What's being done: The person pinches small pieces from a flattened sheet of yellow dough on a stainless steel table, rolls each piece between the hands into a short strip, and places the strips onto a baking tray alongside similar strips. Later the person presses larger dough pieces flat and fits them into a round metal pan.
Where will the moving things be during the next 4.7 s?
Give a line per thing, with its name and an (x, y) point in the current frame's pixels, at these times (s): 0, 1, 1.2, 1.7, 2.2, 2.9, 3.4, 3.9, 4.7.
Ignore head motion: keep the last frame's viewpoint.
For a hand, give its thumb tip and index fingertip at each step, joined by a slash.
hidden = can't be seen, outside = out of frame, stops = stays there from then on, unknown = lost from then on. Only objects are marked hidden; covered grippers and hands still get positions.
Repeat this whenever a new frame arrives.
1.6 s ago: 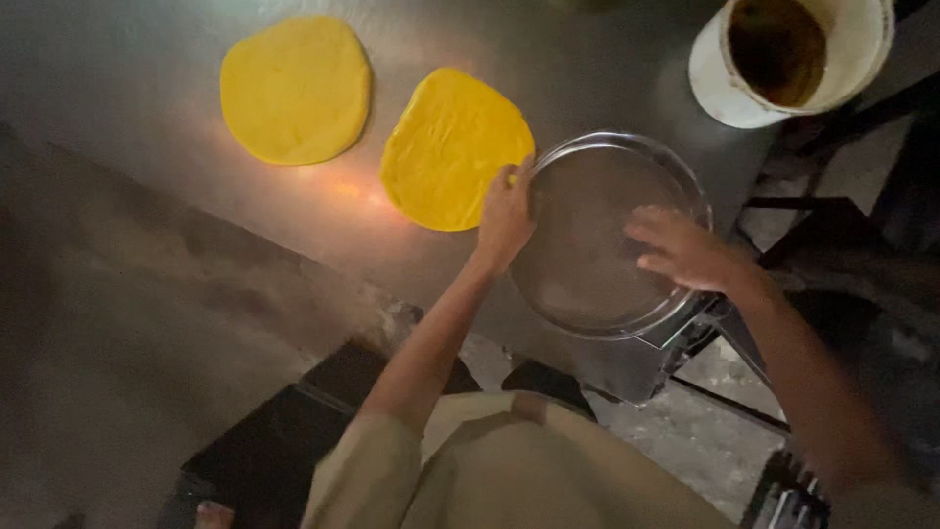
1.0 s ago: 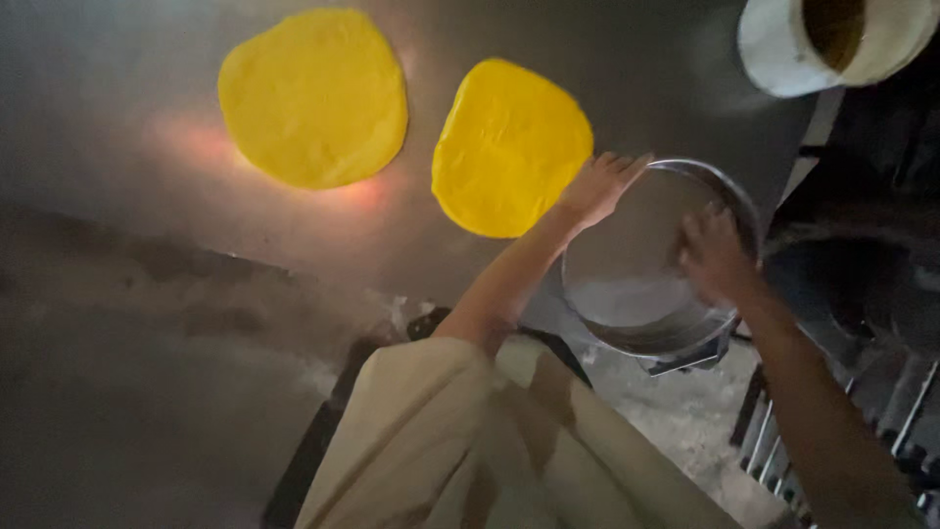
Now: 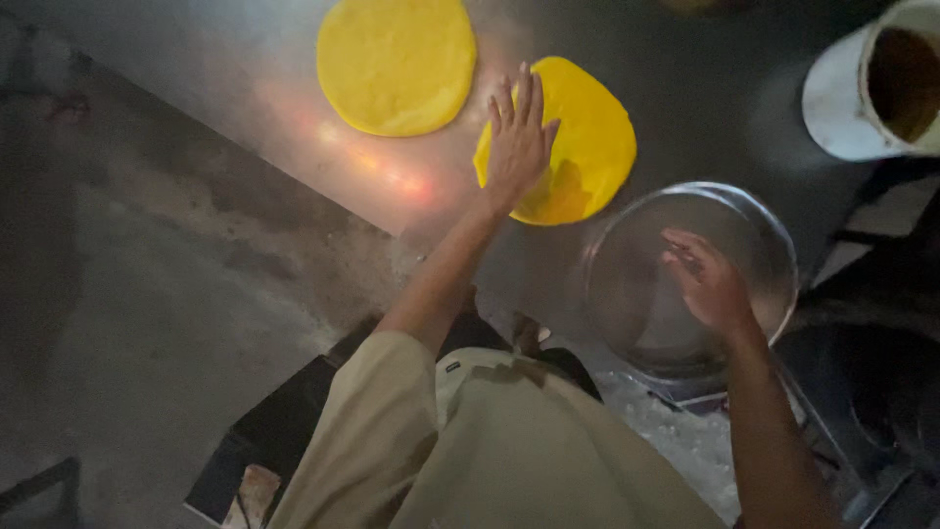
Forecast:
flattened yellow dough disc: (561, 143) (562, 170) (559, 169) (593, 195) (794, 249) (686, 278) (669, 299) (677, 292) (664, 307)
round metal pan: (690, 282) (690, 282) (690, 282) (690, 282) (690, 282) (690, 282) (690, 282) (681, 300) (672, 318)
left hand: (565, 124)/(544, 73) (566, 143)/(581, 101) (544, 152)/(556, 122) (562, 192)/(597, 160) (718, 245)/(750, 213) (651, 266)/(679, 222) (634, 297)/(652, 248) (653, 202)/(655, 187) (626, 231)/(633, 216)
right hand: (667, 259)/(667, 236) (579, 159)/(595, 133) (572, 169)/(583, 143) (637, 212)/(627, 187) (781, 307)/(825, 278) (725, 257)/(777, 237) (727, 252)/(744, 255) (700, 233)/(743, 214) (598, 252)/(651, 223)

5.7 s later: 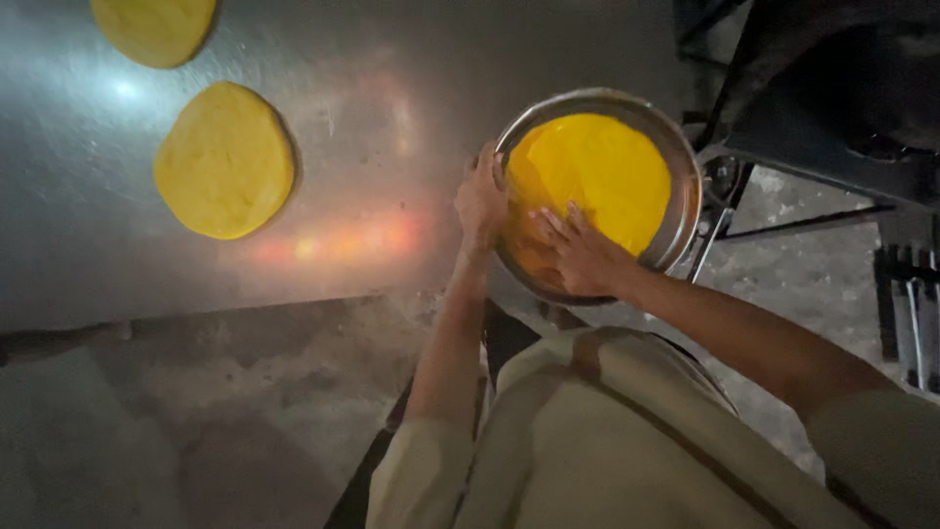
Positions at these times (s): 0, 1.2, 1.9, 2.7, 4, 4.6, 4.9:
flattened yellow dough disc: (585, 195) (588, 178) (597, 185) (594, 176) (594, 179) (572, 204) (600, 185)
round metal pan: (595, 197) (592, 167) (615, 179) (605, 165) (599, 179) (571, 206) (599, 185)
left hand: (500, 156)/(490, 139) (494, 151)/(484, 136) (579, 185)/(558, 134) (603, 150)/(602, 96) (490, 172)/(481, 153) (498, 153)/(494, 136) (509, 144)/(506, 139)
right hand: (538, 275)/(527, 232) (589, 135)/(621, 81) (601, 162)/(629, 100) (658, 57)/(686, 27) (529, 197)/(535, 146) (522, 149)/(510, 112) (497, 203)/(510, 136)

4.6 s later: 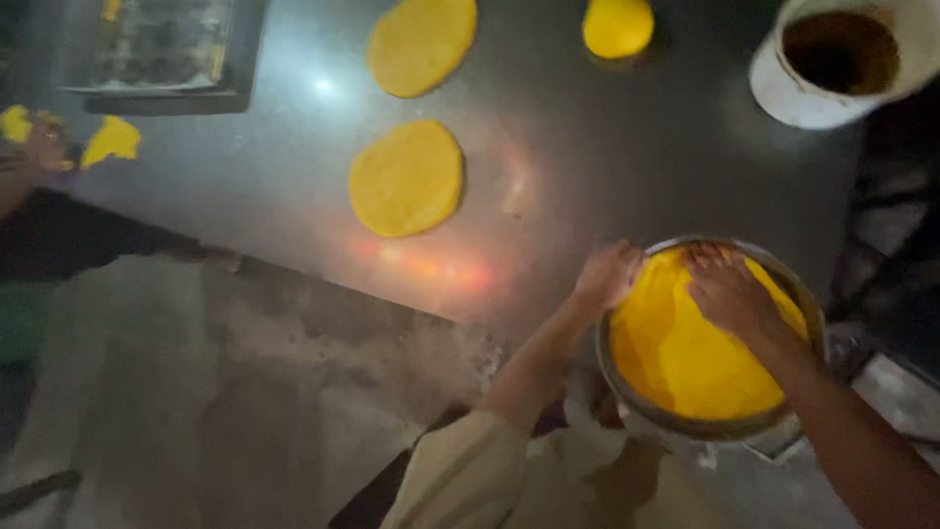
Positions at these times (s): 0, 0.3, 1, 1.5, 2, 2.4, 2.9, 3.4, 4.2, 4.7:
flattened yellow dough disc: (705, 335) (738, 329) (737, 335) (745, 339) (699, 310) (694, 319) (750, 331) (745, 336) (877, 523) outside
round metal pan: (711, 338) (738, 336) (740, 338) (746, 341) (710, 317) (719, 328) (758, 334) (754, 340) (877, 523) outside
left hand: (646, 263)/(647, 247) (659, 260)/(656, 253) (659, 263)/(653, 254) (668, 262)/(660, 259) (744, 379)/(765, 331) (770, 398)/(800, 361) (687, 289)/(710, 259) (670, 271)/(679, 238) (793, 405)/(791, 377) (632, 351)/(634, 336)
right hand: (676, 271)/(676, 237) (631, 304)/(667, 256) (652, 346)/(671, 302) (710, 289)/(741, 249) (825, 297)/(888, 280) (841, 306)/(914, 295) (789, 342)/(895, 323) (750, 368)/(816, 348) outside outside

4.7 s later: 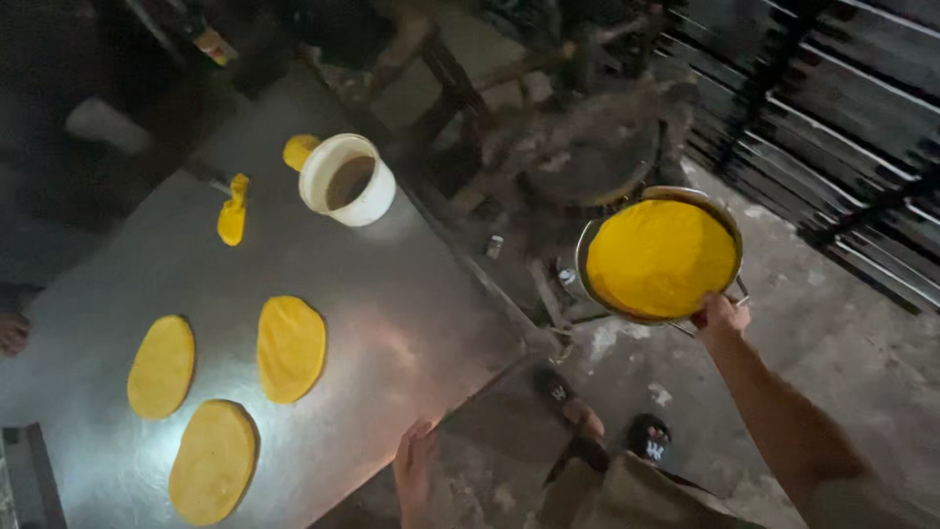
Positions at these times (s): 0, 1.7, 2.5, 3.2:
dark metal press lever: hidden hidden (703, 57) (715, 118)
left hand: (417, 425)/(421, 412) (409, 8)/(417, 5) outside (665, 29)/(692, 57)
right hand: (700, 287)/(706, 284) outside (711, 96)/(733, 107) (697, 147)/(715, 150)

